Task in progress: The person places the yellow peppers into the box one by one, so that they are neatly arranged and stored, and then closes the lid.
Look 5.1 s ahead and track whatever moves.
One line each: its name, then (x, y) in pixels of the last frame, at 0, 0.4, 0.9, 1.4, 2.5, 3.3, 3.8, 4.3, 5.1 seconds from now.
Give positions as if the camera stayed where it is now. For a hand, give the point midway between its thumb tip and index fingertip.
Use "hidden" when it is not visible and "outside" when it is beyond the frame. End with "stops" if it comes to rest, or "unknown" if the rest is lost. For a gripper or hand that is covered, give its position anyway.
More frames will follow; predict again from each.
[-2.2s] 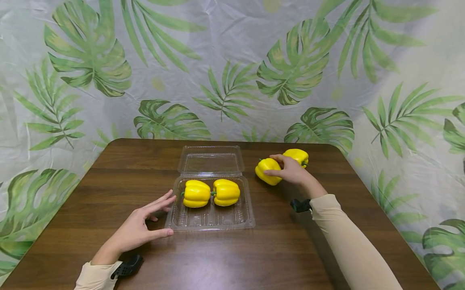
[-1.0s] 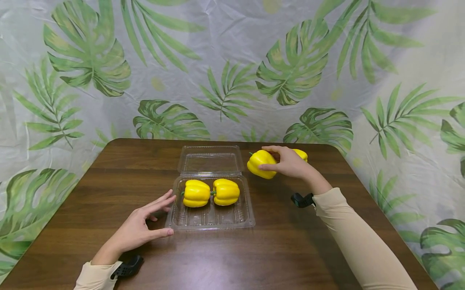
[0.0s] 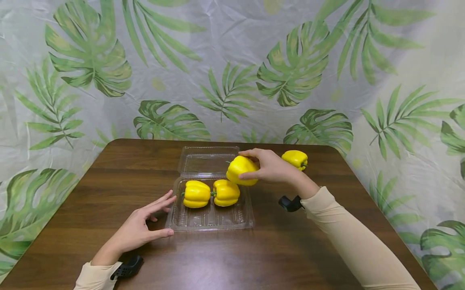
yellow bell pepper: (242, 171) (235, 176) (226, 184) (218, 190) (201, 207) (196, 211) stops
right hand: (242, 165) (234, 170) (224, 178) (215, 186) (198, 203) (193, 208) (192, 210) (192, 211) (195, 208)

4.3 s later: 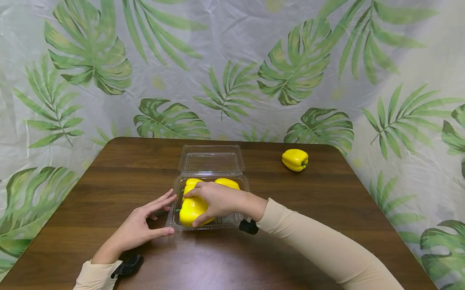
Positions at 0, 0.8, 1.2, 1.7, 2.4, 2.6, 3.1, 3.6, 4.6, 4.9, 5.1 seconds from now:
right hand: (192, 210) (196, 207) (197, 209) (196, 209) (200, 205) (205, 197) (228, 174) (255, 159) (286, 155) (289, 156) (290, 157)

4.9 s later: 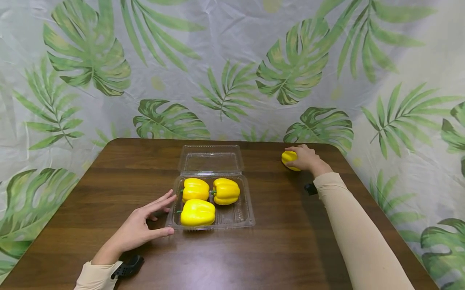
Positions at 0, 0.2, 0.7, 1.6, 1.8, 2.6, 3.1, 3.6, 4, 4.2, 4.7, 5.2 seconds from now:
yellow bell pepper: (292, 160) (292, 160) (292, 162) (287, 170) (284, 172) (282, 174) stops
right hand: (288, 156) (290, 157) (291, 159) (288, 164) (288, 165) (291, 172) (286, 168) (285, 169) (284, 170) stops

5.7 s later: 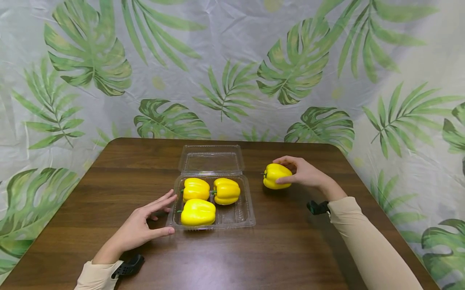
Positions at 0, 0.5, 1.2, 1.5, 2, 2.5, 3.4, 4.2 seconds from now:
yellow bell pepper: (278, 176) (271, 176) (255, 188) (250, 192) (242, 199) (234, 205) (231, 208) (231, 209)
right hand: (277, 172) (270, 173) (253, 185) (247, 190) (239, 196) (232, 201) (229, 205) (232, 208)

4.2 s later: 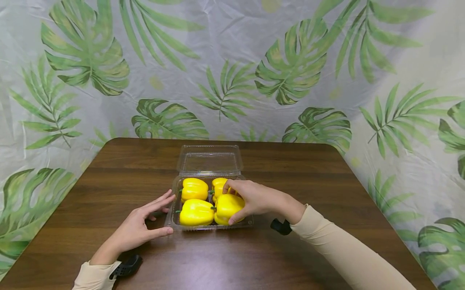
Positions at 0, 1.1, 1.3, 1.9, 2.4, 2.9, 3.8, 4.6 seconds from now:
left hand: (178, 211) (178, 211) (178, 211) (178, 210) (181, 210) (184, 207) (188, 173) (190, 174)
right hand: (230, 208) (233, 212) (232, 211) (233, 203) (246, 180) (251, 175) stops

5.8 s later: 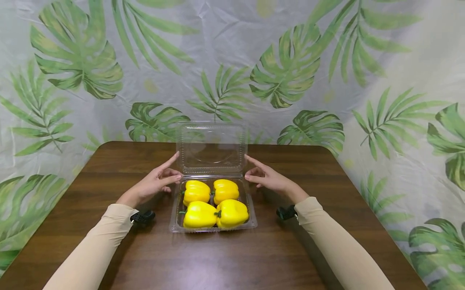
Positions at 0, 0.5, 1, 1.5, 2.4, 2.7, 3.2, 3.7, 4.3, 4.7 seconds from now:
left hand: (184, 164) (183, 159) (182, 157) (179, 160) (174, 188) (175, 197) (176, 209) (176, 215) (178, 210) (183, 202)
right hand: (249, 165) (251, 157) (252, 153) (255, 158) (259, 186) (259, 194) (258, 205) (257, 211) (253, 205) (255, 200)

